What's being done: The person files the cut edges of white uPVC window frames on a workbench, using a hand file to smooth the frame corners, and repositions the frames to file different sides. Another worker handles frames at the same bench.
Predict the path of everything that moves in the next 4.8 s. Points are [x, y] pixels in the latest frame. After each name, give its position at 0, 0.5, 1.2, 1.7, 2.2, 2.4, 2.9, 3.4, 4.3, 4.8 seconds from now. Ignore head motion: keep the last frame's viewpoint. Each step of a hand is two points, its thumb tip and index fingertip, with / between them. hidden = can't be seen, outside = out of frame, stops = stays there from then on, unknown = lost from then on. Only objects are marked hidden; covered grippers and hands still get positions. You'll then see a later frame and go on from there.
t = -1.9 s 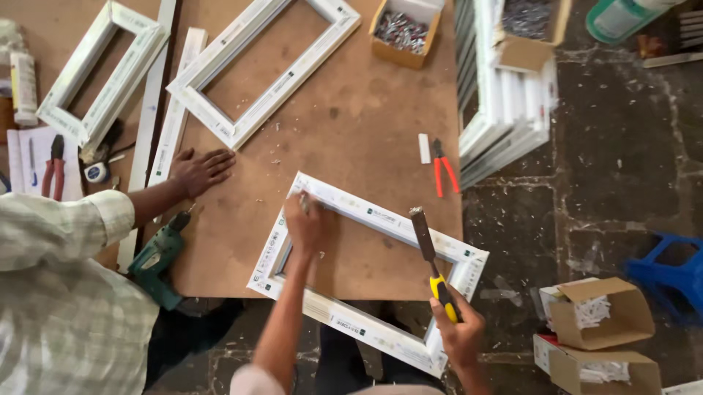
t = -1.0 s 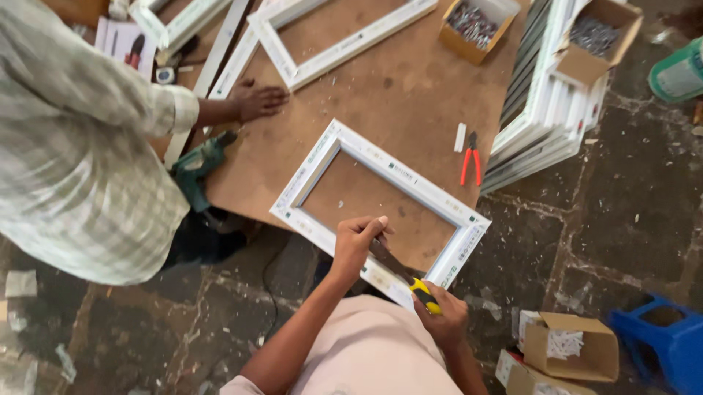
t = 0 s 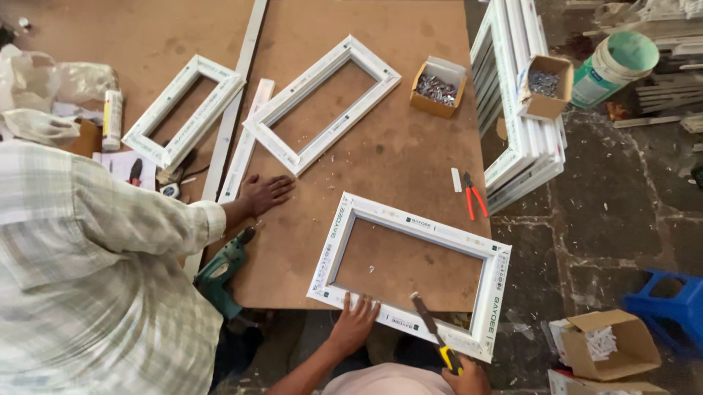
yellow-handled flat file: [436, 335] [477, 300] [540, 280] [561, 272] [527, 259] [521, 255] [506, 249] [513, 259] [522, 268] [383, 262]
white uPVC window frame: [410, 272] [411, 281] [395, 309] [409, 270] [402, 271] [400, 271] [397, 266] [399, 267] [401, 273] [403, 274]
left hand: [371, 326]/[382, 296] [381, 335]/[391, 309] [349, 316]/[365, 293] [381, 237]/[379, 206] [336, 242]/[318, 214] [336, 243]/[317, 215] [348, 225]/[327, 204] [348, 198]/[343, 197] [343, 197]/[336, 199] [326, 189]/[322, 201]
right hand: [433, 361]/[446, 339] [483, 331]/[497, 328] [535, 306]/[520, 306] [524, 270]/[524, 268] [491, 253]/[499, 252] [487, 255]/[496, 256] [479, 254]/[490, 256] [487, 266]/[493, 273] [495, 276]/[502, 272] [386, 288]/[391, 281]

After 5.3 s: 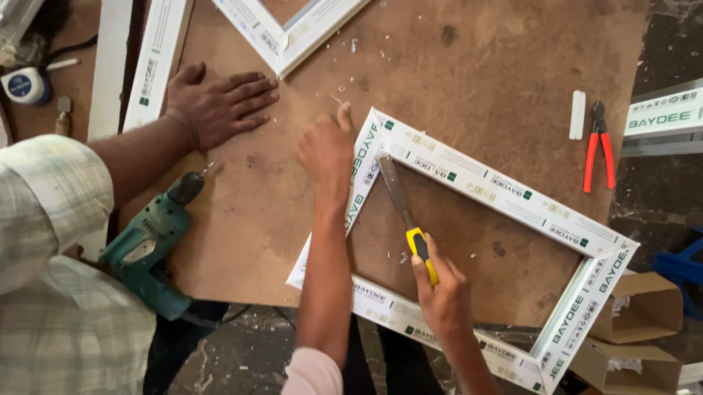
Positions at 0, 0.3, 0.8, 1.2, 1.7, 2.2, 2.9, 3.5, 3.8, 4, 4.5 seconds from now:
yellow-handled flat file: [409, 222] [403, 217] [397, 217] [387, 198] [387, 200] [396, 212] [392, 204] [373, 188] [366, 138] [397, 169] [385, 196]
white uPVC window frame: [461, 255] [460, 252] [464, 250] [463, 252] [462, 246] [464, 246] [465, 243] stops
left hand: [343, 107]/[333, 128] [347, 124]/[344, 148] [343, 132]/[345, 154] [315, 104]/[318, 124] [199, 68]/[263, 80] stops
right hand: [416, 258]/[427, 234] [409, 255]/[421, 233] [400, 251]/[412, 231] [392, 234]/[402, 215] [387, 237]/[400, 221] [400, 244]/[412, 225] [397, 241]/[408, 214] [378, 226]/[388, 198] [377, 192]/[387, 166] [401, 207]/[412, 182] [394, 232]/[403, 207]

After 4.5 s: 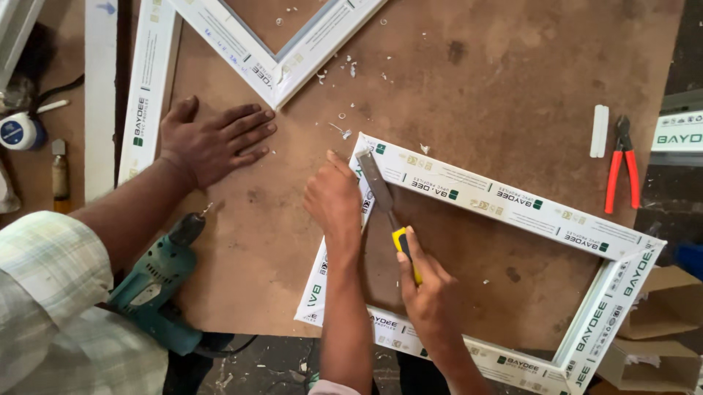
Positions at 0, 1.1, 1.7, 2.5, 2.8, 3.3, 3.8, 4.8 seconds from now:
yellow-handled flat file: [392, 218] [392, 207] [457, 217] [416, 236] [412, 232] [406, 232] [402, 233] [381, 195]
white uPVC window frame: [476, 269] [473, 274] [475, 267] [475, 260] [472, 258] [470, 261] [473, 262] [472, 254]
right hand: [402, 256]/[410, 229] [401, 249]/[409, 221] [460, 265]/[461, 251] [430, 273]/[437, 247] [425, 269]/[432, 241] [418, 269]/[426, 241] [407, 264]/[416, 237] [396, 244]/[403, 217]

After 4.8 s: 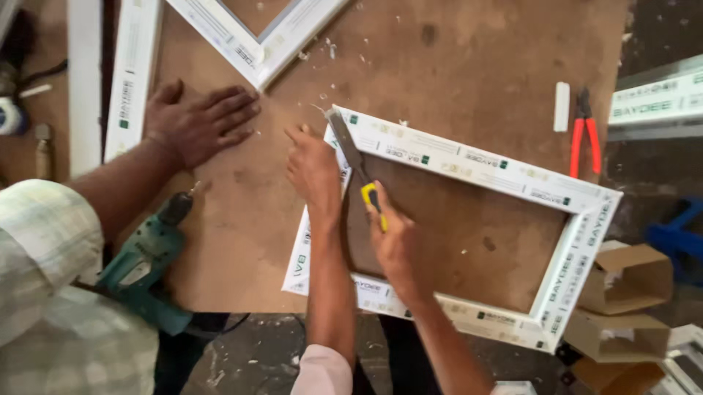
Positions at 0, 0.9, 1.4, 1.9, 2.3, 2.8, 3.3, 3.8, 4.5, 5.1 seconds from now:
yellow-handled flat file: [362, 176] [501, 249] [517, 266] [524, 261] [538, 283] [525, 311] [507, 303] [481, 279] [503, 203] [465, 317]
white uPVC window frame: [450, 230] [449, 232] [454, 239] [457, 240] [467, 260] [417, 304] [401, 285] [398, 267] [406, 278] [426, 250]
left hand: [181, 75]/[245, 85] [343, 113]/[336, 95] [365, 123]/[331, 79] [393, 305]/[372, 257] [369, 317]/[373, 277] [362, 380]/[349, 354] [334, 356]/[336, 320] [309, 337]/[298, 305] [291, 284]/[253, 285] [401, 120]/[363, 94]
right hand: [378, 222]/[384, 196] [484, 287]/[492, 274] [494, 295]/[502, 283] [505, 293]/[514, 271] [521, 311]/[527, 289] [506, 331]/[520, 323] [486, 324]/[495, 314] [464, 301]/[478, 293] [509, 236]/[516, 205] [476, 352]/[469, 321]

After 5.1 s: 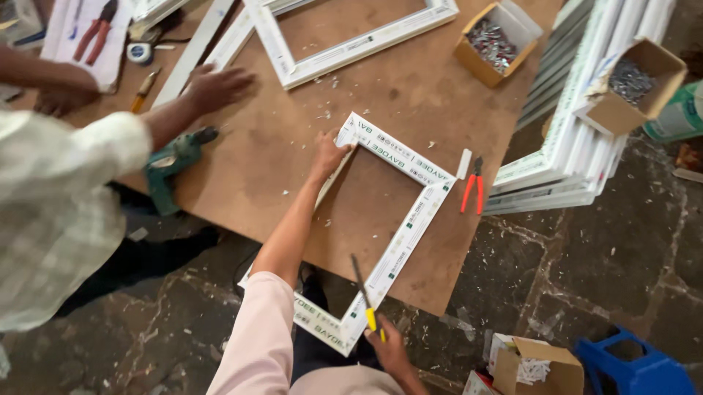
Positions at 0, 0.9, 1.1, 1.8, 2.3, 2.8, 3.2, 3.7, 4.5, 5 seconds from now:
yellow-handled flat file: [366, 298] [382, 213] [384, 189] [380, 193] [376, 194] [371, 191] [379, 201] [379, 193] [393, 195] [373, 194]
white uPVC window frame: [351, 230] [349, 223] [349, 224] [354, 217] [355, 211] [353, 210] [353, 208] [353, 208] [353, 223] [354, 218]
left hand: [360, 138]/[344, 118] [363, 122]/[354, 123] [361, 121]/[352, 127] [369, 138]/[353, 134] [382, 160]/[351, 130] [381, 147]/[354, 139] [386, 152]/[353, 135] [385, 150]/[354, 134] [380, 153]/[366, 159] [352, 129]/[338, 134]
right hand: [363, 324]/[369, 306] [382, 243]/[392, 227] [383, 216]/[396, 202] [379, 218]/[390, 206] [374, 217]/[386, 206] [370, 214]/[381, 201] [378, 226]/[389, 212] [378, 217]/[388, 203] [387, 220]/[400, 210] [373, 219]/[384, 207]

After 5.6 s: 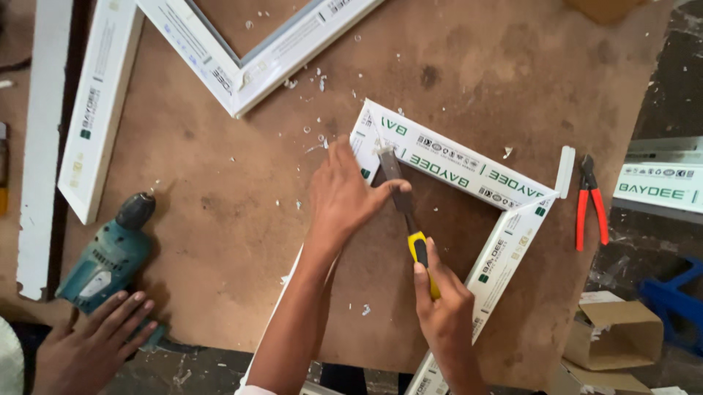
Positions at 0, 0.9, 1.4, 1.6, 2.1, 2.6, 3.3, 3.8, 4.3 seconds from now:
yellow-handled flat file: [411, 224] [406, 222] [415, 229] [415, 225] [412, 224] [407, 212] [415, 223] [412, 219] [384, 187]
white uPVC window frame: [401, 287] [401, 281] [398, 286] [397, 287] [397, 288] [393, 284] [395, 285] [395, 284] [392, 267]
left hand: [409, 185]/[345, 139] [398, 167]/[347, 140] [403, 160]/[353, 152] [411, 167]/[354, 152] [413, 169]/[355, 154] [407, 165]/[355, 152] [401, 162]/[356, 156] [399, 160]/[357, 166] [367, 135]/[339, 158]
right hand: [420, 267]/[430, 241] [408, 255]/[419, 226] [421, 269]/[432, 244] [425, 266]/[436, 241] [420, 262]/[430, 237] [411, 245]/[422, 220] [426, 264]/[436, 239] [420, 260]/[432, 233] [389, 221]/[400, 193]

